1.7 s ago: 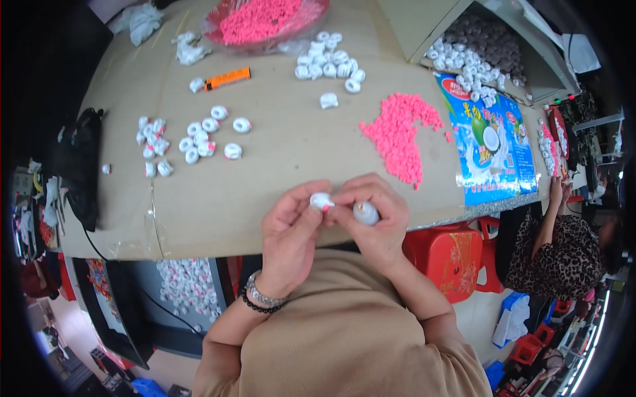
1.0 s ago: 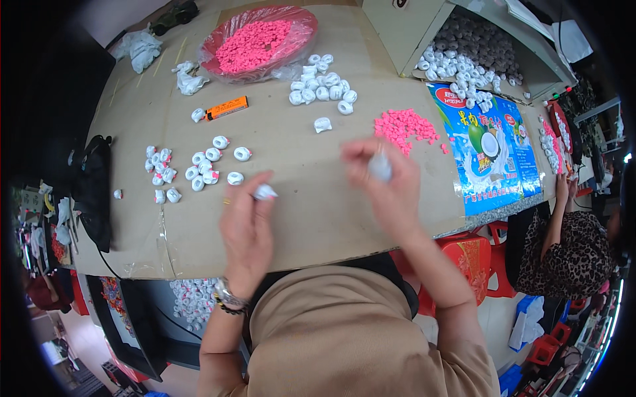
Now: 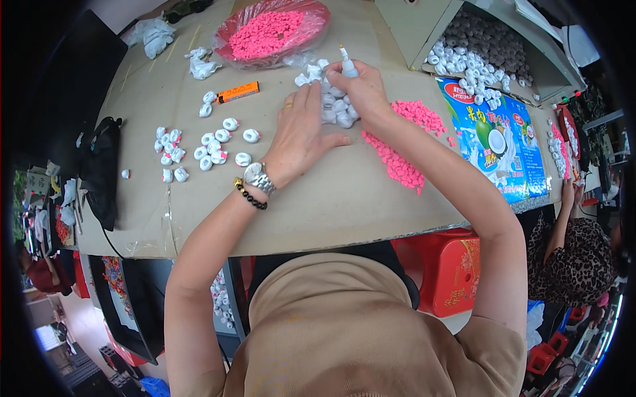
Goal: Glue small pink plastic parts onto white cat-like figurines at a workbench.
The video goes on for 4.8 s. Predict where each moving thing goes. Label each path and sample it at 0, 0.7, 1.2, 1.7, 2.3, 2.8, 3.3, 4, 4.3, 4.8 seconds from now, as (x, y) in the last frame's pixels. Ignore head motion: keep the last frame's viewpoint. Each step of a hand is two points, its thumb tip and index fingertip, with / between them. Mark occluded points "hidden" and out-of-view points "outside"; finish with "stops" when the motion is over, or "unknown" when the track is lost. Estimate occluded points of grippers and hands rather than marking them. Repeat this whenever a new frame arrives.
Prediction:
small glue bottle: (349, 66) (370, 125) (424, 173) (377, 202) (377, 213) (394, 197) (383, 207) stops
white cat figurine: hidden hidden (303, 164) (337, 211) (349, 219) (330, 197) (321, 195) stops
handful of white cat figurines: hidden hidden hidden (334, 242) (322, 239) (318, 236) (314, 232) stops
group of white cat figurines: (333, 99) (323, 111) (319, 107) stops
left hand: (343, 140)/(316, 82) (347, 178)/(336, 148) (327, 157)/(316, 166) (311, 185)/(348, 223) (342, 211)/(355, 217) (313, 194)/(340, 192) (310, 194)/(331, 184) (311, 197)/(331, 184) stops
right hand: (331, 74)/(330, 73) (354, 115)/(347, 104) (397, 166)/(402, 141) (347, 215)/(347, 186) (350, 229)/(343, 206) (382, 213)/(394, 187) (377, 217)/(388, 198) (377, 213)/(388, 199) stops

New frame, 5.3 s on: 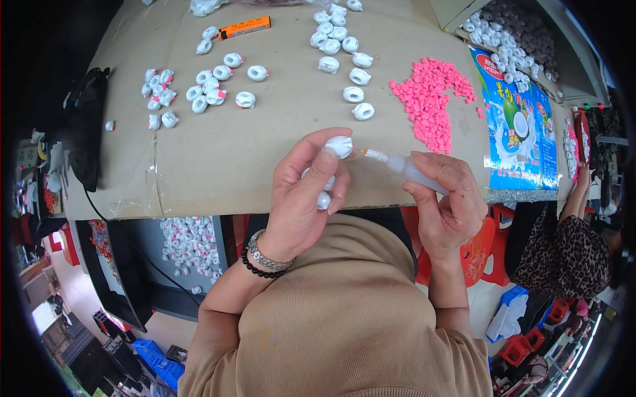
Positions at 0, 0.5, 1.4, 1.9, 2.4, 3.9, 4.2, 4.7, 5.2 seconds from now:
small glue bottle: (413, 171) (434, 161) (417, 125) (404, 136) (413, 174) (400, 181) (401, 184) (398, 167) (407, 150)
white cat figurine: (339, 147) (337, 148) (342, 162) (337, 161) (343, 157) (342, 163) (344, 166) (286, 121) (264, 97)
handful of white cat figurines: (325, 192) (324, 192) (324, 202) (319, 203) (314, 193) (312, 188) (314, 190) (273, 145) (310, 174)
small pink plastic part: hidden hidden hidden (389, 130) (367, 161) (351, 171) (351, 174) (311, 134) (273, 100)
left hand: (331, 151)/(346, 132) (326, 148)/(346, 133) (328, 159)/(351, 150) (323, 158)/(346, 149) (336, 161)/(348, 142) (340, 171)/(350, 148) (341, 172)/(353, 152) (292, 126)/(288, 114) (293, 122)/(330, 123)
right hand: (406, 177)/(424, 163) (422, 167)/(443, 145) (413, 127)/(420, 121) (410, 135)/(397, 123) (374, 166)/(378, 157) (360, 173)/(364, 163) (360, 176)/(365, 166) (361, 163)/(363, 152) (392, 159)/(402, 122)

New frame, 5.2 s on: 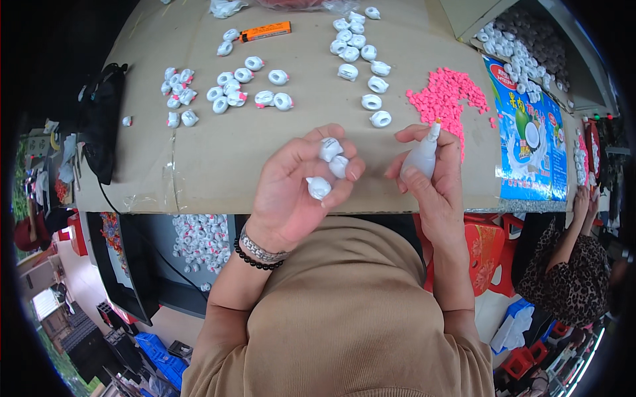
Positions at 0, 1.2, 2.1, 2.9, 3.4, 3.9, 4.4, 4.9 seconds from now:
small glue bottle: (420, 159) (441, 187) (443, 187) (478, 141) (441, 138) (444, 165) (421, 191) (419, 193)
white cat figurine: (330, 149) (369, 165) (367, 163) (362, 163) (360, 164) (365, 167) (369, 172) (370, 172)
handful of white cat figurines: (327, 179) (351, 204) (348, 205) (345, 205) (344, 204) (343, 213) (342, 190) (341, 187)
small pink plastic part: hidden hidden hidden hidden (424, 142) (412, 158) (379, 179) (379, 179)
left hand: (312, 127)/(347, 130) (360, 160)/(380, 157) (363, 165)/(373, 153) (356, 163)/(370, 152) (354, 165)/(368, 154) (362, 168)/(371, 156) (371, 183)/(371, 159) (371, 183)/(373, 162)
right hand: (406, 167)/(417, 132) (445, 199)/(460, 183) (439, 194)/(456, 186) (466, 140)/(488, 125) (433, 145)/(440, 136) (416, 159)/(423, 152) (388, 181)/(396, 173) (383, 180)/(392, 172)

